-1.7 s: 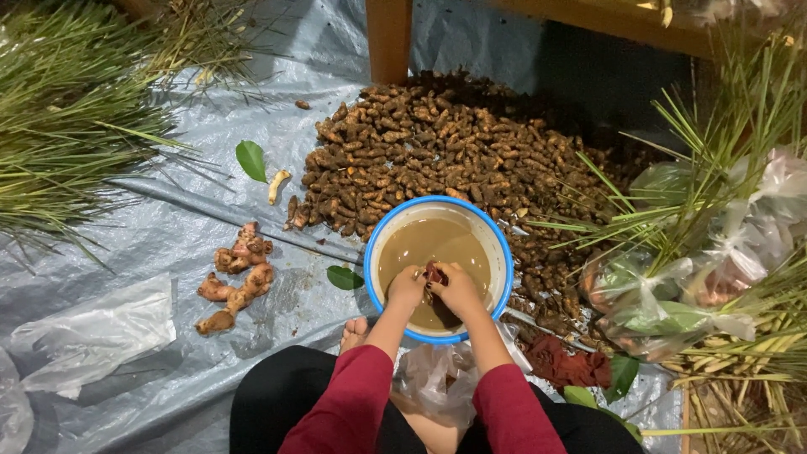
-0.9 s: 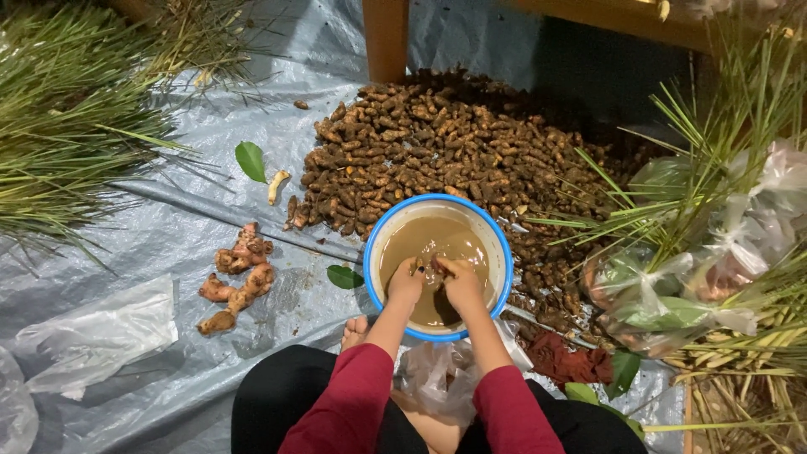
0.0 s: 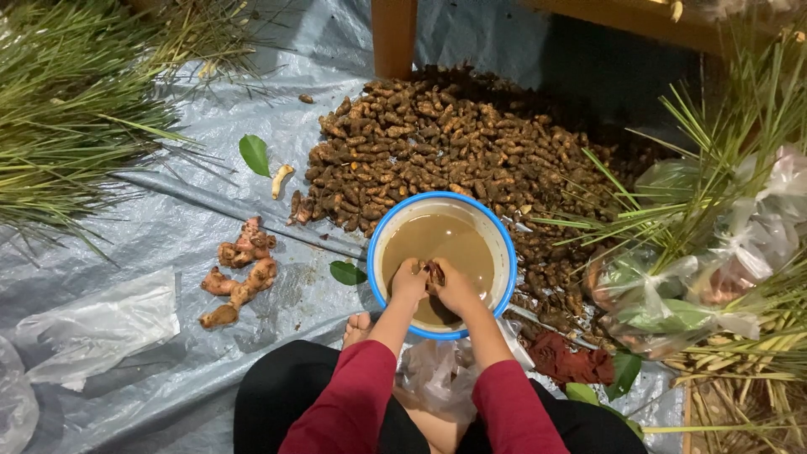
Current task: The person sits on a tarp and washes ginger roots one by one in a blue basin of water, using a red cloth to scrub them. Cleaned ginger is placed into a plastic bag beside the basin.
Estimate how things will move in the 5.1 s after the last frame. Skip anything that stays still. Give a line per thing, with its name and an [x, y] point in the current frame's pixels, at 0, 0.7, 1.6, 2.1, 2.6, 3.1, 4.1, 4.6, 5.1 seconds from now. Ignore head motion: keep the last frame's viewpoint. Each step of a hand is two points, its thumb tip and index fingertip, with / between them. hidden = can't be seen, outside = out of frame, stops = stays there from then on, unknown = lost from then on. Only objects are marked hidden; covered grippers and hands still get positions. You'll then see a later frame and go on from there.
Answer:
right hand: [430, 286]/[428, 261] [446, 269]/[442, 262] [430, 288]/[436, 259] [430, 284]/[440, 274] [437, 279]/[442, 278] [450, 265]/[448, 255] [439, 279]/[438, 265] [446, 266]/[447, 261] [436, 272]/[437, 257]

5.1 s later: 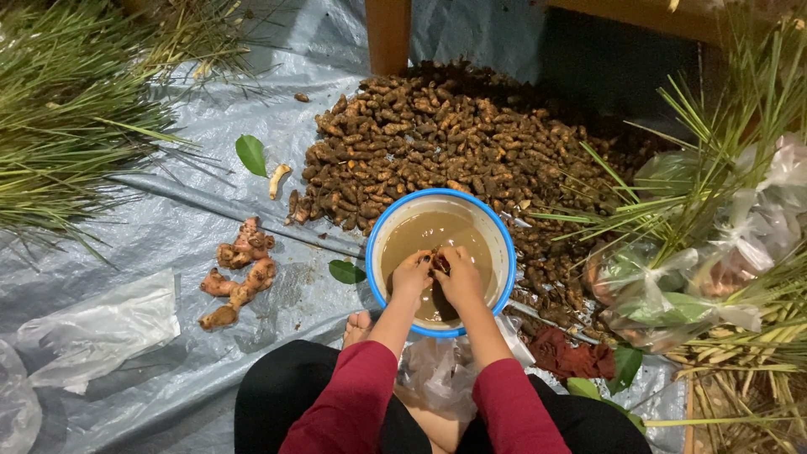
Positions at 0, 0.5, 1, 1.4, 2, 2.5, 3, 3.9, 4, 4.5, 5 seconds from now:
right hand: [436, 272]/[437, 257] [435, 269]/[443, 257] [438, 274]/[443, 275] [442, 267]/[444, 253] [441, 272]/[444, 275] [449, 259]/[448, 253] [437, 278]/[442, 265] [445, 278]/[444, 270] [450, 271]/[450, 265] [438, 272]/[442, 265] [438, 268]/[440, 276]

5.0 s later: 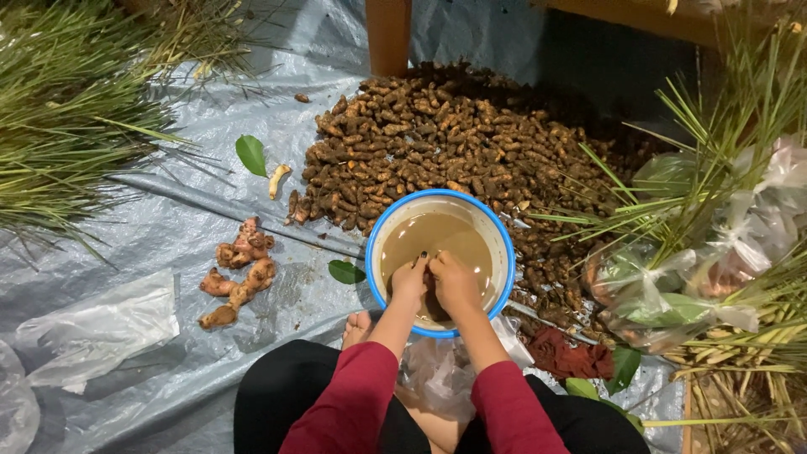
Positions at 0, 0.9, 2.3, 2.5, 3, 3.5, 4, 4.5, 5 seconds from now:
left hand: [429, 251]/[426, 262] [426, 252]/[406, 267] [418, 252]/[423, 262] [422, 256]/[422, 269] [421, 253]/[414, 276] [419, 252]/[425, 247] [419, 257]/[426, 262] [422, 253]/[428, 251] [435, 273]/[429, 260]
right hand: [436, 269]/[438, 277] [440, 277]/[439, 273] [436, 274]/[434, 256] [443, 282]/[435, 273] [439, 274]/[442, 278] [440, 269]/[437, 252] [433, 275]/[430, 263] [430, 276]/[437, 269] [442, 271]/[440, 259]

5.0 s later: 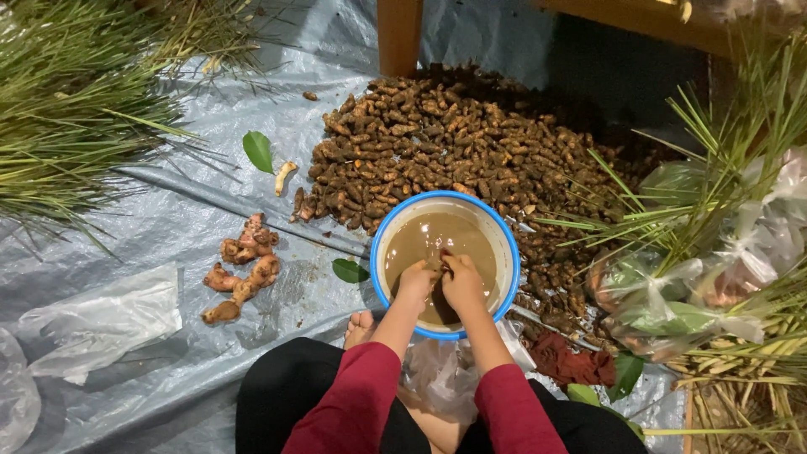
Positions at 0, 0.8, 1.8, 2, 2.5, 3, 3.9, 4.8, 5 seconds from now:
left hand: [437, 274]/[432, 261] [426, 252]/[420, 255] [434, 260]/[429, 268] [434, 260]/[431, 266] [431, 258]/[430, 259] [429, 254]/[424, 260] [413, 251]/[417, 250] [433, 260]/[419, 264] [428, 261]/[428, 271]
right hand: [445, 273]/[443, 260] [431, 281]/[429, 261] [444, 274]/[443, 270] [442, 274]/[446, 276] [446, 267]/[445, 255] [444, 280]/[443, 277] [454, 262]/[454, 257] [446, 284]/[439, 272] [447, 283]/[443, 274]

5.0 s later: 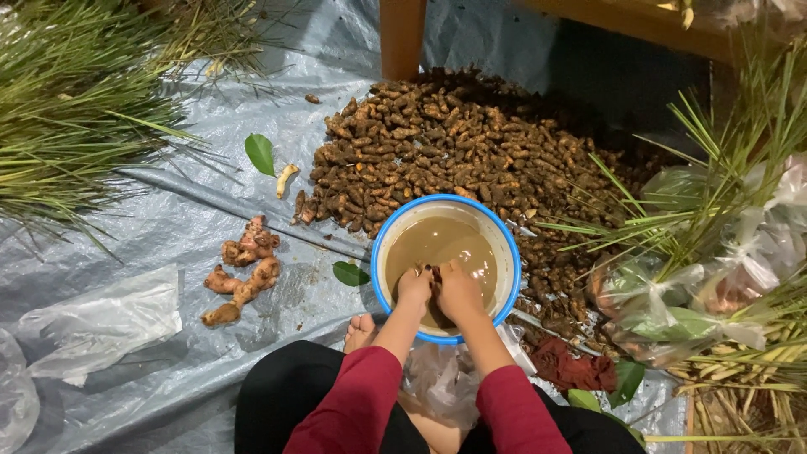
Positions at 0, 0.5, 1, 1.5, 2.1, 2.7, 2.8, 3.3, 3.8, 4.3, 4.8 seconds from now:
left hand: [429, 265]/[429, 275] [420, 265]/[423, 268] [424, 256]/[427, 261] [428, 259]/[430, 266] [429, 262]/[420, 260] [418, 259]/[416, 253] [422, 260]/[417, 255] [431, 258]/[424, 252] [437, 277]/[437, 272] [436, 269]/[436, 264] [439, 271]/[437, 258]
right hand: [448, 288]/[444, 279] [431, 276]/[451, 277] [435, 276]/[446, 273] [443, 272]/[446, 264] [440, 274]/[437, 270] [457, 265]/[456, 264] [449, 266]/[452, 263] [450, 264]/[450, 263] [446, 279]/[436, 270] [441, 277]/[435, 269] [450, 277]/[442, 260]

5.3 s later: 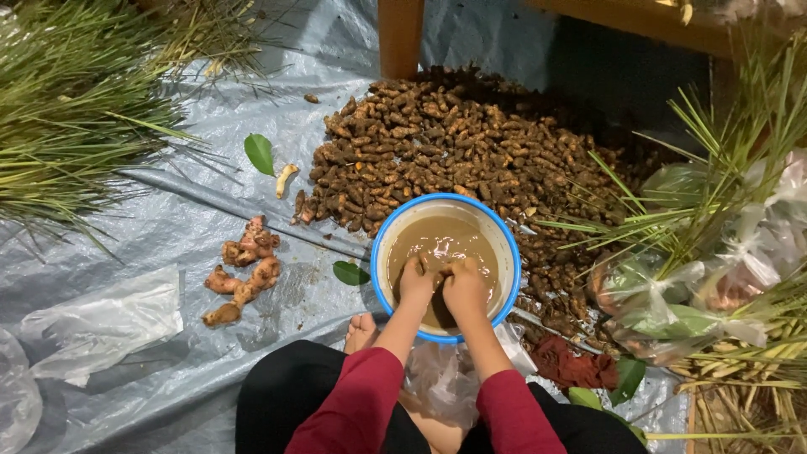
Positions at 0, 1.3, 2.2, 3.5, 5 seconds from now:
left hand: [434, 270]/[418, 258] [425, 254]/[421, 243] [428, 257]/[426, 257] [425, 256]/[426, 258] [436, 267]/[431, 264]
right hand: [450, 278]/[446, 272] [454, 262]/[451, 256] [440, 279]/[442, 271] [471, 259]/[463, 270] [466, 266]/[464, 261]

